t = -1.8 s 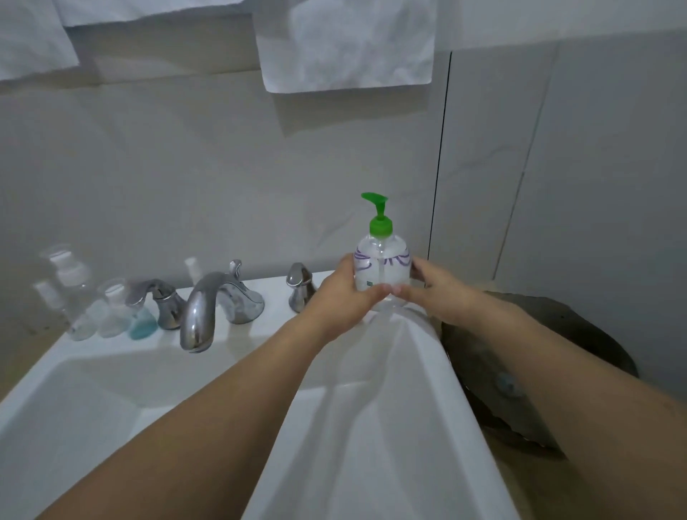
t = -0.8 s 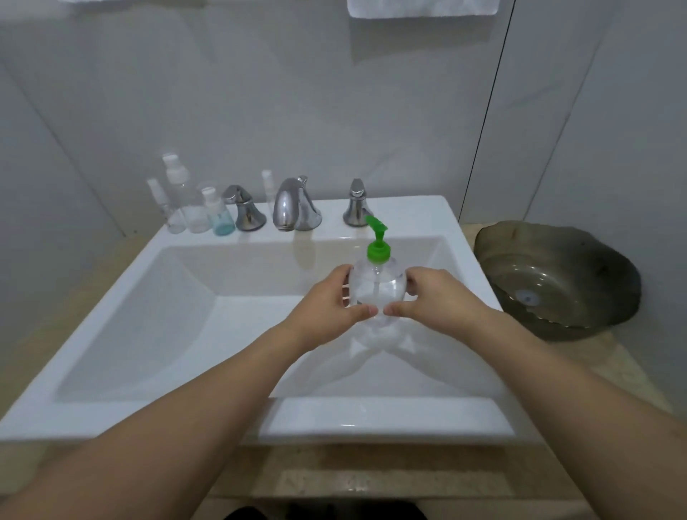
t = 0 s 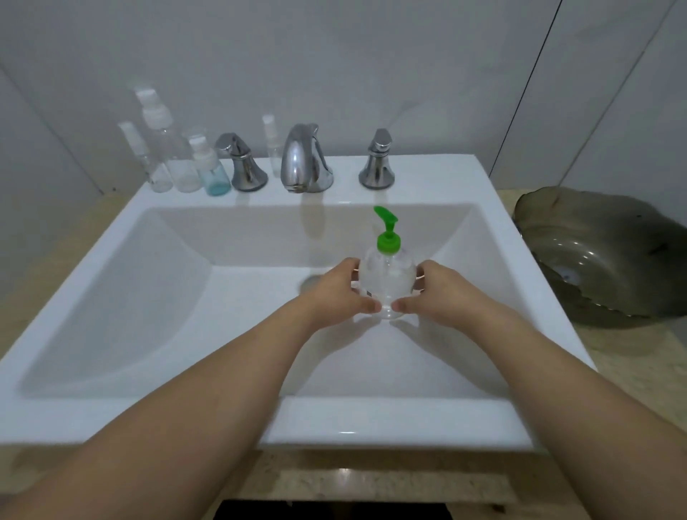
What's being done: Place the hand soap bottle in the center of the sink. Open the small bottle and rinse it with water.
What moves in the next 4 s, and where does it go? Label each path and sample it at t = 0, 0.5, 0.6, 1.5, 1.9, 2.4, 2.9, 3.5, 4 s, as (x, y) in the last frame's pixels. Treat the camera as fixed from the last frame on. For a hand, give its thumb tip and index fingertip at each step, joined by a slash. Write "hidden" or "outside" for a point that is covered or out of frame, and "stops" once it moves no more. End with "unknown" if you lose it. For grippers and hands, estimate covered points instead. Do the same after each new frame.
small clear bottle: (275, 153) (275, 153) (275, 153) (265, 168) (259, 177) (296, 306) (304, 307) (306, 304) (299, 303)
small white spray cap: (269, 125) (269, 125) (269, 125) hidden hidden (274, 291) stops
left hand: (379, 308)/(367, 269) (294, 293)/(280, 255) (265, 273)/(253, 236) (256, 118)/(268, 118) (233, 123)/(246, 120) (270, 283)/(278, 283) (274, 296)/(280, 289) (275, 300)/(276, 295) (278, 269)/(261, 307)
right hand: (392, 305)/(410, 280) (340, 297)/(363, 287) (309, 288)/(331, 268) (278, 249)/(292, 228) (287, 274)/(302, 247) (295, 309)/(305, 316) (299, 322)/(311, 314) (300, 319)/(314, 317) (301, 321)/(319, 323)

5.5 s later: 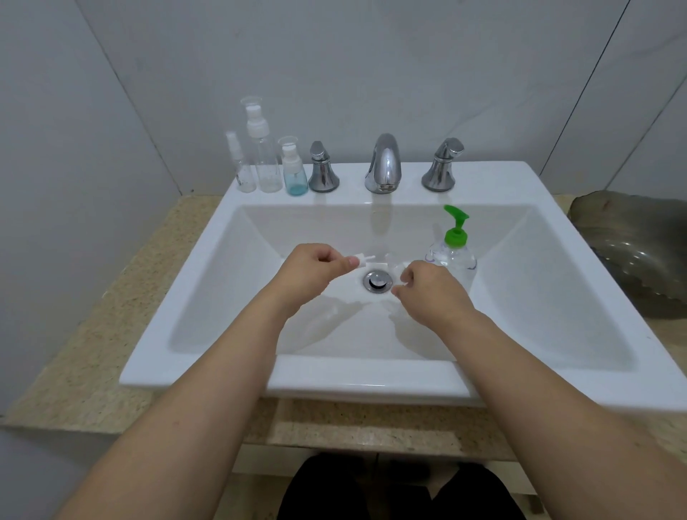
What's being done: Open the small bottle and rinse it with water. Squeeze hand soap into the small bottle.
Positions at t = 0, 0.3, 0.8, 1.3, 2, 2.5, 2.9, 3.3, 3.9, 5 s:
clear soap bottle with green pump: (452, 264) (452, 264) (452, 264) (452, 264) (447, 271) (437, 271) (436, 273) (433, 275) (428, 275) (425, 277)
small clear bottle: (404, 273) (405, 263) (404, 247) (410, 252) (500, 258) (494, 247) (481, 242) (477, 242) (480, 236) (477, 233)
small white spray cap: (360, 259) (346, 244) (353, 182) (357, 182) hidden hidden hidden hidden hidden hidden
left hand: (356, 257)/(338, 274) (348, 255)/(340, 261) (356, 182)/(354, 193) (334, 224)/(337, 221) (471, 213)/(446, 227) (437, 220)/(452, 220) (445, 199)/(454, 214) (444, 204)/(449, 223) (443, 213)/(433, 232) (452, 174)/(426, 230)
right hand: (397, 283)/(406, 279) (398, 270)/(403, 261) (399, 255)/(403, 246) (398, 260)/(403, 252) (493, 268)/(499, 262) (487, 258)/(492, 250) (481, 248)/(486, 238) (475, 250)/(480, 238) (481, 238)/(477, 231) (473, 241)/(479, 244)

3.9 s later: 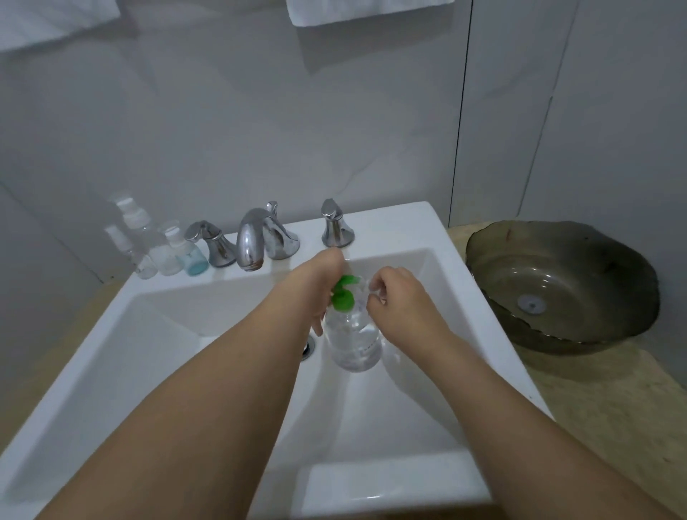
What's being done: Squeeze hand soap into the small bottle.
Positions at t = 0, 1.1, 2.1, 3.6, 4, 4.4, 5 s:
left hand: (338, 271)/(339, 288) (340, 231)/(338, 285) (332, 270)/(340, 287) (344, 235)/(339, 283) (341, 257)/(340, 288) stops
right hand: (374, 294)/(371, 287) (370, 297)/(373, 301) (371, 301)/(372, 304) (367, 293)/(369, 296) stops

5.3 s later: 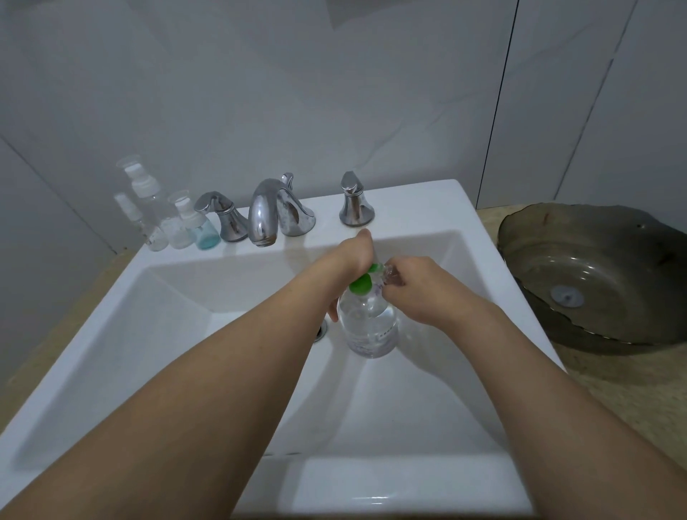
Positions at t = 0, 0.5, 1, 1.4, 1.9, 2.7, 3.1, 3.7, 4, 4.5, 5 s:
left hand: (357, 235)/(352, 267) (372, 226)/(357, 269) (361, 237)/(363, 270) (366, 231)/(360, 272) (365, 239)/(360, 272) (357, 242)/(365, 276) (344, 244)/(350, 257) (356, 209)/(354, 265) (365, 213)/(362, 270) (352, 236)/(358, 270) (366, 216)/(358, 266)

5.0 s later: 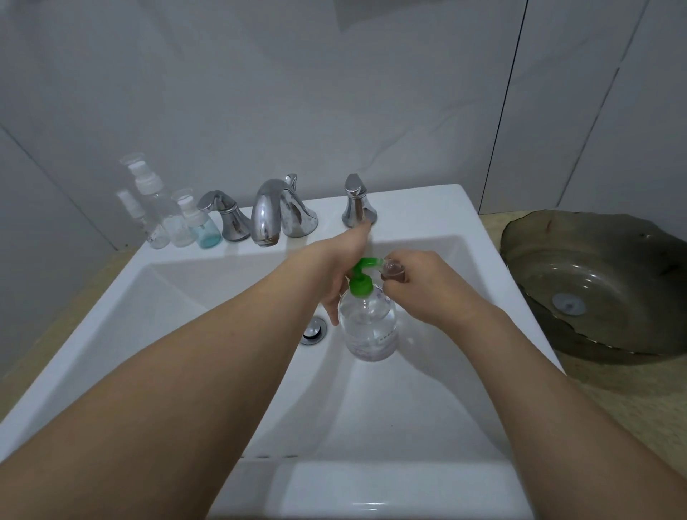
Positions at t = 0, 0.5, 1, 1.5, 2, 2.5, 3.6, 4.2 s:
small clear bottle: (393, 269) (393, 274) (394, 270) (394, 274) (396, 270) (393, 272) (394, 272) (415, 269)
left hand: (369, 219)/(360, 269) (356, 242)/(356, 270) (365, 219)/(357, 268) (357, 242)/(365, 267) (365, 223)/(358, 268) (353, 245)/(361, 267) (359, 244)/(362, 276) (345, 235)/(355, 270)

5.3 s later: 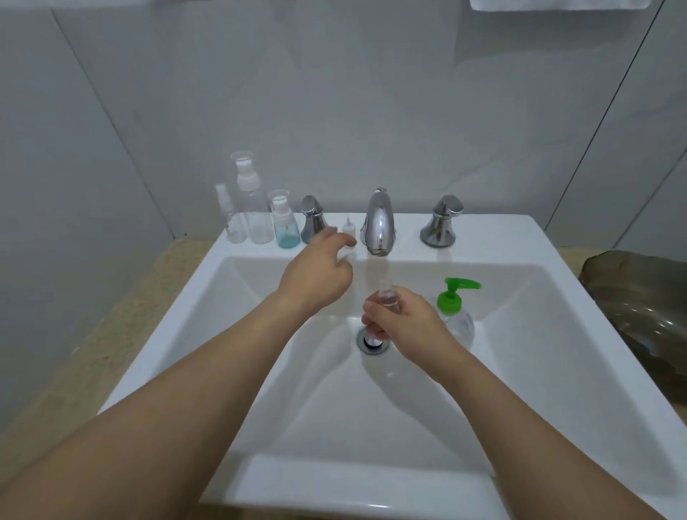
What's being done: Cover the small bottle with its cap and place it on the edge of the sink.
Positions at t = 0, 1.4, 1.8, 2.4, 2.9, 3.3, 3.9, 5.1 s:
small clear bottle: (388, 300) (380, 322) (381, 326) (382, 325) (383, 326) (383, 327) stops
small white spray cap: (349, 232) (360, 302) (365, 311) (366, 310) (366, 312) (366, 315) (363, 312) (361, 312)
left hand: (342, 262)/(353, 241) (361, 288)/(356, 295) (369, 296)/(359, 307) (367, 294)/(362, 302) (370, 297)/(371, 298) (370, 304)/(368, 311) (368, 310)/(367, 308) (371, 316)/(367, 315)
right hand: (367, 305)/(367, 312) (367, 331)/(373, 335) (366, 331)/(374, 338) (369, 333)/(377, 340) (370, 334)/(377, 340) (370, 335)/(378, 342) (371, 335)/(378, 344) (374, 338)/(377, 348)

